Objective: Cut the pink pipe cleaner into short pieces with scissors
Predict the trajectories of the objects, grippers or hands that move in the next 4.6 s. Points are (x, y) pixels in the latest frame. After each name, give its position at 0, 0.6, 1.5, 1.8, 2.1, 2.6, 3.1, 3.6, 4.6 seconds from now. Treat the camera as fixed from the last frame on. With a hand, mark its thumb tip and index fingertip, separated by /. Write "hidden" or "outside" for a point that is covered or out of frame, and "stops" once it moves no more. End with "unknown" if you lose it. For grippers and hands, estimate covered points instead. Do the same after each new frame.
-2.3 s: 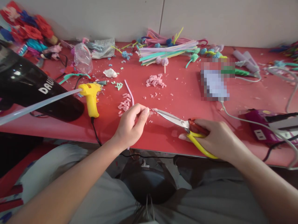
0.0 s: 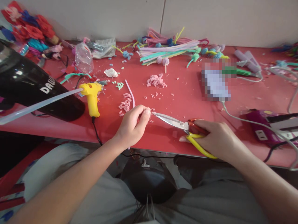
yellow and red handled scissors: (186, 126) (187, 126) (185, 122) (184, 122) (181, 121) (181, 122) (180, 122) (189, 104) (185, 100)
short pink pipe cleaner piece: (152, 112) (152, 112) (144, 106) (127, 93) hidden hidden hidden hidden hidden
short pink pipe cleaner piece: hidden hidden hidden hidden hidden hidden (148, 80) (152, 107) (161, 119)
left hand: (149, 111)/(145, 122) (149, 110)/(145, 122) (141, 103)/(137, 114) (125, 91)/(119, 105) (140, 85)/(140, 87) (147, 85)/(146, 85) (147, 82)/(146, 83) (152, 106)/(150, 108) (159, 122)/(159, 120)
right hand: (178, 136)/(206, 134) (178, 137)/(205, 135) (178, 132)/(201, 133) (177, 132)/(200, 134) (176, 130)/(195, 133) (177, 130)/(197, 132) (176, 130)/(195, 132) (172, 118)/(181, 120) (163, 120)/(177, 119)

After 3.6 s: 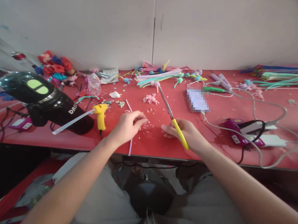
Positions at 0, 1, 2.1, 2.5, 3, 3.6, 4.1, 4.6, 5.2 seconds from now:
yellow and red handled scissors: (173, 118) (169, 116) (173, 114) (178, 131) (174, 134) stops
short pink pipe cleaner piece: (147, 121) (154, 130) (153, 127) (144, 126) stops
left hand: (147, 120)/(146, 122) (153, 132)/(153, 131) (152, 128)/(152, 130) (142, 126)/(141, 129) stops
right hand: (162, 128)/(170, 130) (155, 130)/(166, 129) (159, 127)/(170, 129) (173, 141)/(191, 140) (172, 143)/(188, 141) stops

